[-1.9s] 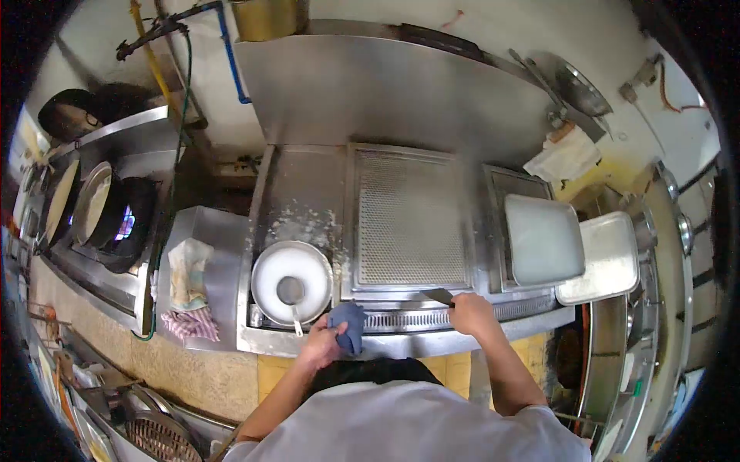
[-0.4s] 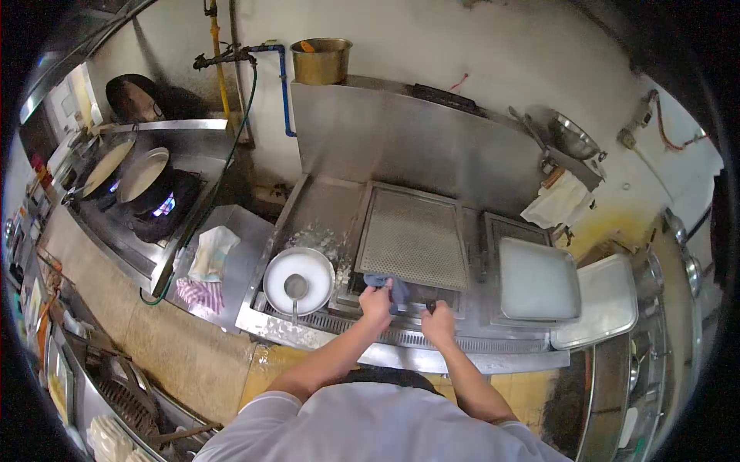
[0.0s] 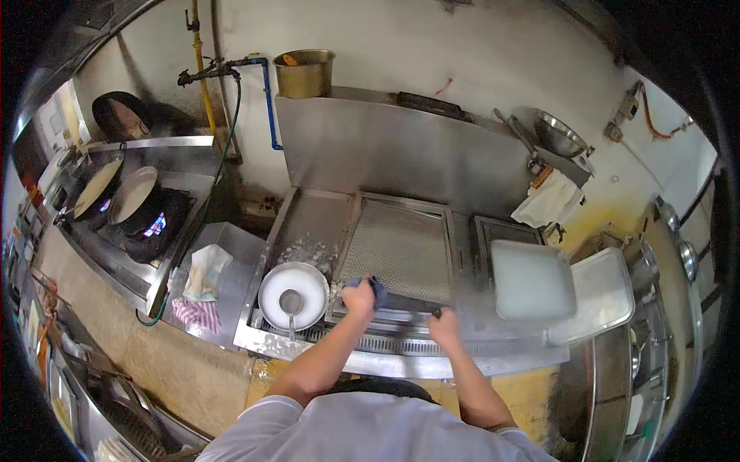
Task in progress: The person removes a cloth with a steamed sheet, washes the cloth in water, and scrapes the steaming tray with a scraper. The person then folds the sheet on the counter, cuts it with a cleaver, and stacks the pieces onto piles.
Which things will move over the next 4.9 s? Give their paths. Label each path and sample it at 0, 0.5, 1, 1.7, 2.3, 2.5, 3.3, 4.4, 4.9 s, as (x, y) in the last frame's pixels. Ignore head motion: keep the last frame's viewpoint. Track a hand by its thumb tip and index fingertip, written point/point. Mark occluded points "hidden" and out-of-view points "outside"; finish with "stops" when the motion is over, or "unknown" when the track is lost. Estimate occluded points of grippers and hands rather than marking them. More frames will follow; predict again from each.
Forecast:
blue cloth: (372, 289) (307, 258) (284, 217) (341, 220) (329, 201) (349, 227) (490, 345) hidden hidden
metal scraper with black handle: (435, 310) (408, 320) (415, 309) (432, 319) (476, 312) (480, 318) hidden hidden hidden
perforated steaming tray: (399, 251) (352, 259) (327, 249) (343, 245) (343, 247) (343, 247) (343, 247) hidden hidden
left hand: (364, 273)/(367, 279) (307, 245)/(300, 252) (289, 202)/(285, 204) (348, 202)/(346, 205) (329, 187)/(324, 195) (356, 217)/(352, 217) (477, 354)/(467, 347) outside outside
right hand: (430, 317)/(436, 316) (408, 344)/(412, 350) (409, 330)/(412, 337) (421, 343)/(423, 348) (468, 332)/(470, 338) (482, 334)/(486, 336) (516, 341)/(515, 338) outside outside

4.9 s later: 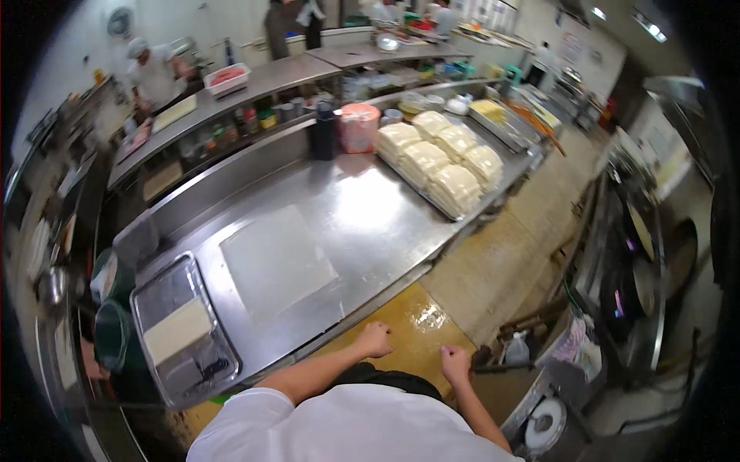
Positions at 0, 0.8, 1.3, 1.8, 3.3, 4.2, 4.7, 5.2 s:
steamed rice sheet: (277, 261) (277, 261) (277, 261) (273, 264) (270, 260) (271, 260) (271, 266) (276, 277)
left hand: (392, 349)/(386, 344) (246, 325)/(241, 331) (214, 239)/(210, 241) (215, 238)/(212, 238) (214, 230)/(212, 233) (218, 234)/(216, 235) (218, 264)/(217, 262) (220, 280)/(219, 278)
right hand: (438, 351)/(444, 351) (399, 311)/(406, 294) (347, 268)/(360, 254) (326, 246)/(339, 234) (261, 209)/(261, 211) (279, 200)/(280, 202) (297, 223)/(296, 225) (284, 241)/(289, 222)

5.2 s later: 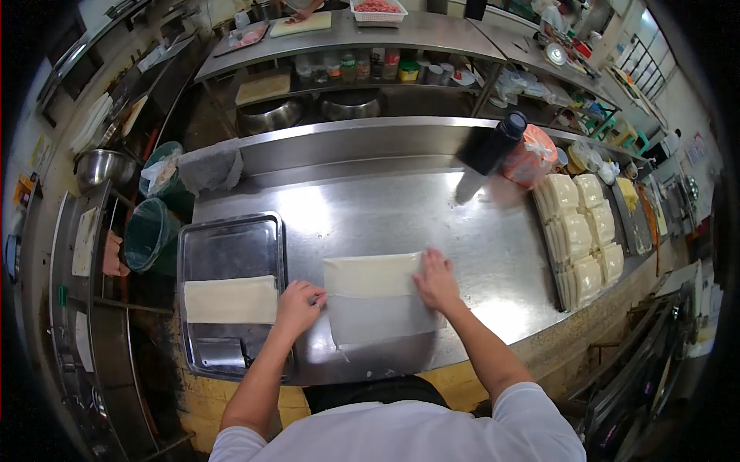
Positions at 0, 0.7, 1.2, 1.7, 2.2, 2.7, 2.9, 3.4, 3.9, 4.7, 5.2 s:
steamed rice sheet: (378, 296) (380, 290) (372, 289) (378, 293) (386, 300) (392, 326) (392, 339) (389, 342) (388, 340) (495, 376) (304, 361)
left hand: (324, 298)/(322, 294) (324, 257)/(323, 250) (330, 264)/(328, 261) (333, 266)/(330, 265) (339, 285)/(335, 281) (340, 345)/(339, 336) (334, 369)/(338, 359) (317, 341)/(313, 335) (342, 335)/(338, 336) (507, 356)/(494, 357) (232, 337)/(230, 339)
right hand: (415, 275)/(428, 253) (320, 290)/(329, 263) (361, 254)/(363, 240) (421, 262)/(417, 261) (440, 273)/(439, 274) (453, 322)/(452, 321) (450, 354)/(447, 349) (344, 328)/(344, 319) (368, 336)/(368, 326) (475, 348)/(475, 340) (369, 366)/(362, 356)

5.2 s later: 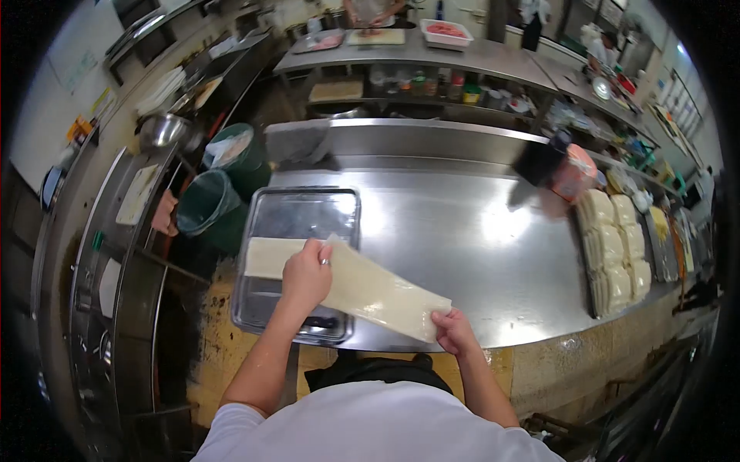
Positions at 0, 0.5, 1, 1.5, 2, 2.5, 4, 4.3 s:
steamed rice sheet: (380, 293) (292, 262) (297, 257) stops
cleaver with black handle: (311, 321) (311, 321) (311, 321) (311, 321) (311, 321) (303, 315) (297, 258) (295, 258)
left hand: (327, 250)/(320, 255) (233, 245)/(234, 246) (236, 232)/(237, 233) (235, 231)/(236, 234) (238, 253)/(230, 247) (229, 280)/(222, 274) (227, 269)/(228, 261) (231, 261)/(232, 254)
right hand: (433, 314)/(427, 306) (314, 257)/(312, 252) (313, 246)/(311, 241) (313, 249)/(312, 246) (320, 256)/(329, 247) (296, 326)/(295, 314) (261, 267)/(260, 284) (265, 269)/(264, 287)

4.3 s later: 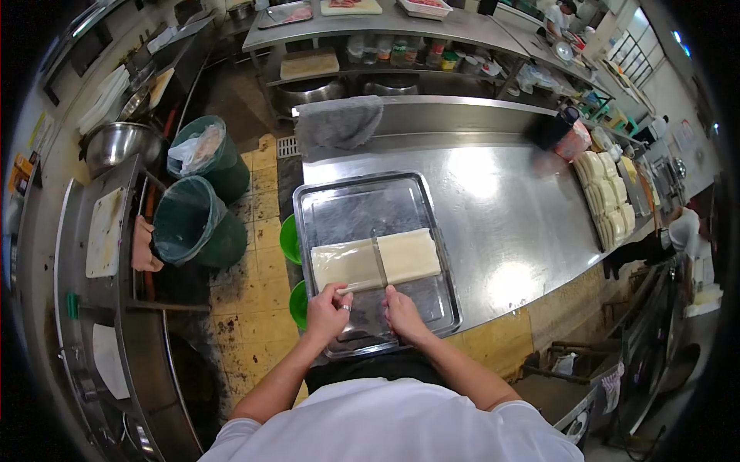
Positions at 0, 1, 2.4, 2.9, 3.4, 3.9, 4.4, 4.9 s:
cleaver with black handle: (379, 261) (381, 266) (381, 316) stops
cut piece of folded rice sheets: hidden (406, 255) (412, 253) (413, 257) (427, 291) (436, 308) (442, 313) (476, 320)
left hand: (350, 295)/(345, 285) (375, 232)/(371, 224) (358, 288)/(356, 283) (355, 291)/(353, 287) (349, 249)/(338, 242) (350, 261)/(341, 253) (353, 267)/(351, 263) (373, 271)/(375, 266)
right hand: (390, 288)/(384, 307) (382, 287)/(378, 308) (408, 247)/(407, 238) (414, 256)/(407, 257) (437, 288)/(426, 284) (450, 309)/(439, 300) (453, 316)/(443, 304) (483, 322)/(473, 309)

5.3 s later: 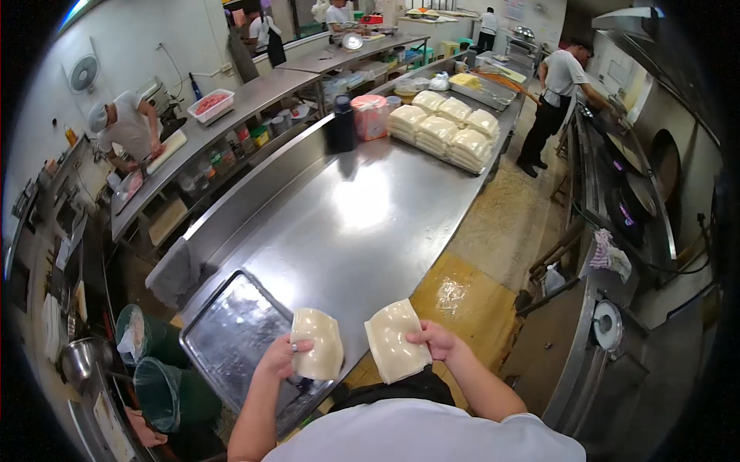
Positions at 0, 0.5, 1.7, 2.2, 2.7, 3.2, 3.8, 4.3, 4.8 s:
cut piece of folded rice sheets: (398, 342) (512, 270) (477, 96) (439, 80) (438, 89) stops
cut piece of folded rice sheets: (317, 344) (466, 265) (459, 109) (462, 107) (465, 109) (457, 101) (415, 98) (417, 105) (419, 107)
left hand: (310, 345)/(315, 337) (469, 258)/(469, 258) (463, 99)/(460, 104) (464, 96)/(459, 99) (467, 96)/(462, 100) (460, 88)/(456, 92) (421, 88)/(417, 91) (423, 93)/(418, 97) (449, 96)/(441, 98)
right hand: (408, 337)/(396, 329) (531, 259)/(519, 253) (486, 84)/(478, 85) (447, 69)/(440, 71) (444, 76)/(439, 78) (462, 85)/(460, 89) (425, 85)/(419, 86) (426, 95)/(423, 94) (450, 93)/(442, 86)

